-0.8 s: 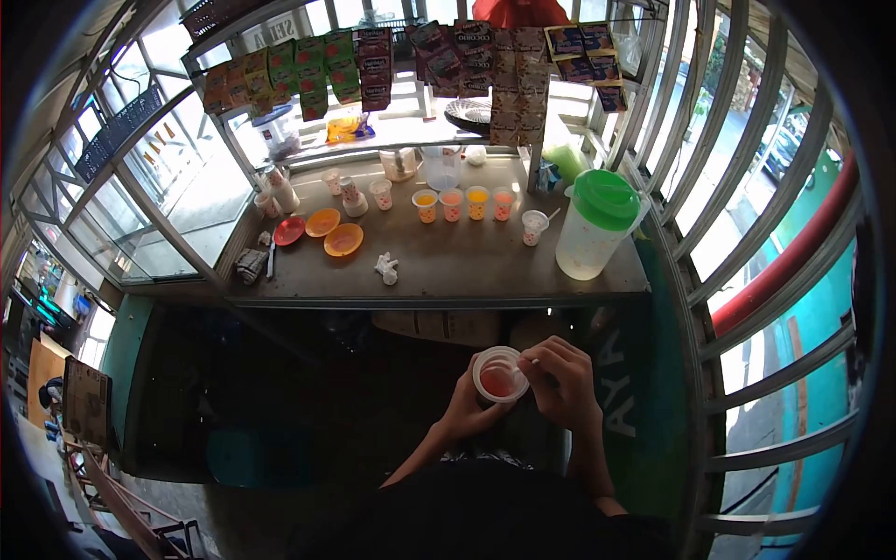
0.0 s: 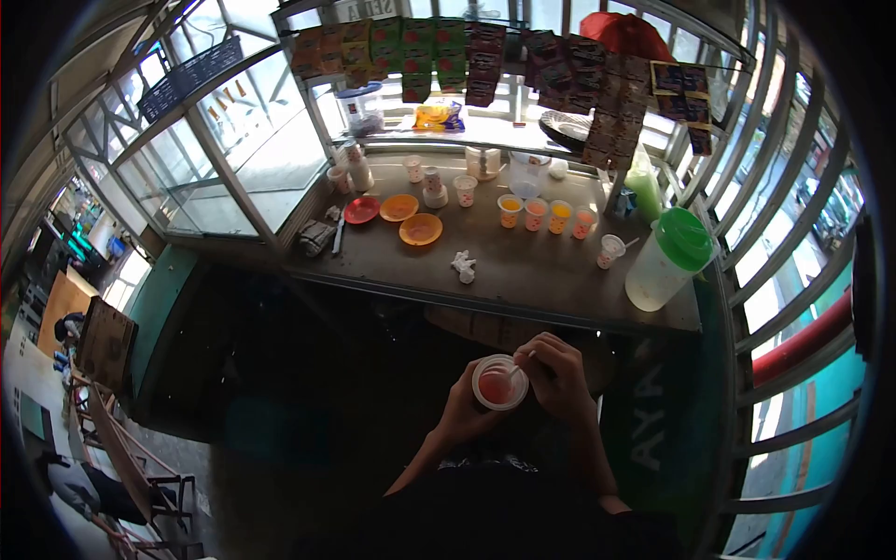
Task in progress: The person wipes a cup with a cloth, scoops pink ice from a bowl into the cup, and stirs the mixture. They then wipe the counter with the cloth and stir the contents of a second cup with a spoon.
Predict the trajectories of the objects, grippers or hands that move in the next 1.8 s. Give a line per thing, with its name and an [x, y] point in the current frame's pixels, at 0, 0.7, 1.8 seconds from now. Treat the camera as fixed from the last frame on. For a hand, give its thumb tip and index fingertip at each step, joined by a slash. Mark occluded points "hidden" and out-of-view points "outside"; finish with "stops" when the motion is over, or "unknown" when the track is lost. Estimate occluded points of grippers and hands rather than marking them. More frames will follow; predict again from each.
white plastic cup with pink drink: [498, 384] [407, 357] hidden
small white plastic spoon: [515, 368] [401, 342] [471, 246]
left hand: [517, 401]/[501, 362] [430, 364]/[400, 337] unknown
right hand: [520, 359]/[521, 357] [399, 335]/[401, 335] [469, 235]/[469, 234]

